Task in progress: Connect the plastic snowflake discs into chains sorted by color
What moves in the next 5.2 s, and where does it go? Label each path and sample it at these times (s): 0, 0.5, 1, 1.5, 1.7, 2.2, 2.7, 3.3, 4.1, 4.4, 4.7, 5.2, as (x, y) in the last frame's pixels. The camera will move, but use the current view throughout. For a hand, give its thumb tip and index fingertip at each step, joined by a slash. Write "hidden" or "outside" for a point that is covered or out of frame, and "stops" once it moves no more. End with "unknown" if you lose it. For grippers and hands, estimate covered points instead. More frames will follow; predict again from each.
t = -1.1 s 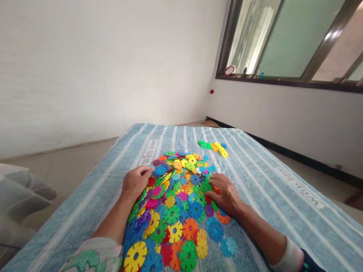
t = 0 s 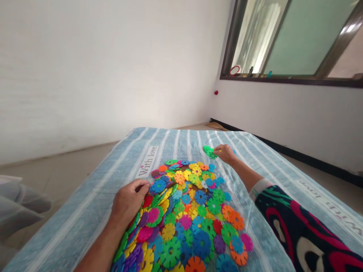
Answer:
small yellow snowflake disc: hidden hidden hidden hidden hidden hidden hidden hidden hidden hidden (207, 202) (220, 153)
right hand: (215, 152)/(213, 154) (211, 150)/(209, 152) (210, 148)/(209, 150) (212, 158)/(211, 153) (212, 157)/(211, 153) (213, 156)/(212, 152) (224, 163)/(222, 164) (226, 194)/(223, 196) (206, 213)/(198, 206) (207, 212)/(200, 208) (212, 209)/(209, 212) (222, 155)/(220, 156)

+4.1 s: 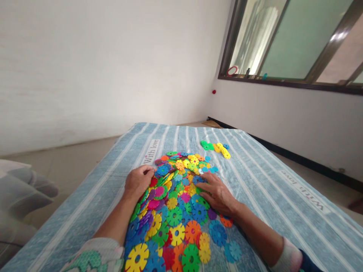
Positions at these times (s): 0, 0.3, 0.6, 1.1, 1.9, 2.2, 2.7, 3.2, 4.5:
small yellow snowflake disc: hidden hidden (202, 184) (215, 147) (214, 146) (216, 147) hidden hidden hidden
yellow snowflake disc: hidden hidden hidden hidden hidden (192, 192) (192, 192) (190, 188) (217, 148)
right hand: (201, 193)/(194, 188) (202, 193)/(196, 189) (206, 189)/(203, 192) (217, 149)/(215, 150) (213, 147)/(211, 147) (216, 146)/(213, 146) (207, 172)/(206, 175) (182, 188)/(185, 192) (216, 147)/(213, 148)

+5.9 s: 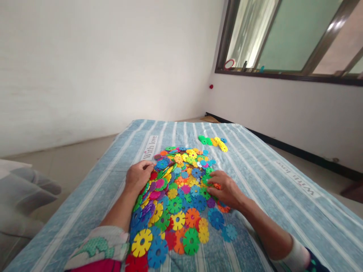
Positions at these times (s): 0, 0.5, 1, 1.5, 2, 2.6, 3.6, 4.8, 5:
green snowflake disc: hidden hidden hidden hidden hidden (204, 190) (205, 141) hidden hidden
right hand: (209, 189)/(207, 189) (205, 190)/(202, 185) (205, 190)/(203, 189) (199, 217)/(196, 198) (198, 217)/(197, 201) (202, 200)/(201, 187) (206, 140)/(203, 141) (218, 181)/(218, 184) (219, 192)/(217, 190)

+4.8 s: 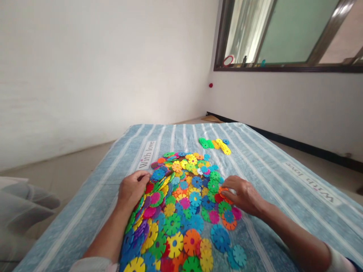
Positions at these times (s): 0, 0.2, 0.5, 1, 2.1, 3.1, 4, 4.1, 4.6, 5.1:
large green snowflake disc: (192, 266) (192, 266) (192, 266) (192, 266) outside (219, 190) (205, 144) stops
right hand: (222, 191)/(222, 194) (224, 204)/(222, 201) (221, 213)/(217, 206) (221, 228)/(216, 209) outside/(186, 262) (219, 189)/(218, 192) (208, 145)/(204, 144) (208, 145)/(204, 142) (205, 173)/(203, 177) outside/(188, 259)

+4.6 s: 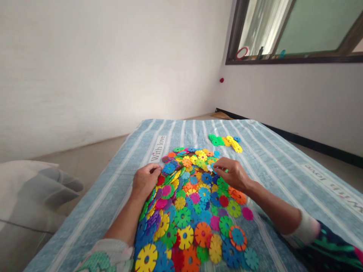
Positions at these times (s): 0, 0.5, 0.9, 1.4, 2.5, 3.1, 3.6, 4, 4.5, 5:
small green snowflake disc: (202, 254) (204, 254) (198, 245) (224, 148) hidden hidden hidden hidden hidden hidden
green snowflake disc: hidden hidden hidden hidden hidden hidden hidden (183, 217) (193, 203) (202, 191)
right hand: (215, 170)/(213, 173) (204, 268)/(197, 251) (201, 257)/(200, 254) (225, 148)/(224, 150) (229, 144)/(226, 145) (228, 195)/(226, 199) (227, 197)/(224, 201) (220, 205)/(215, 207) (170, 251)/(170, 235) (204, 195)/(204, 202)

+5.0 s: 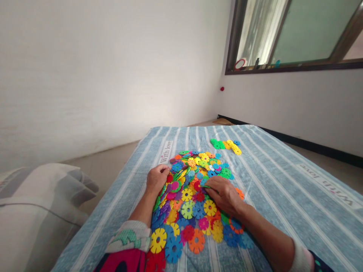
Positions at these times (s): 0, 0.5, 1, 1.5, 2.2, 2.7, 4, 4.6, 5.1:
green snowflake disc: (205, 186) (209, 182) (211, 179) (207, 187) (206, 197) stops
small yellow snowflake disc: hidden hidden hidden hidden (215, 192) (216, 191) (231, 155) (228, 144) (226, 144)
right hand: (207, 188)/(207, 195) (211, 182)/(211, 186) (212, 178)/(210, 184) (207, 186)/(205, 187) (224, 181)/(222, 183) (213, 195)/(215, 194) (232, 154)/(230, 157) (228, 145)/(226, 145) (228, 148)/(226, 149)

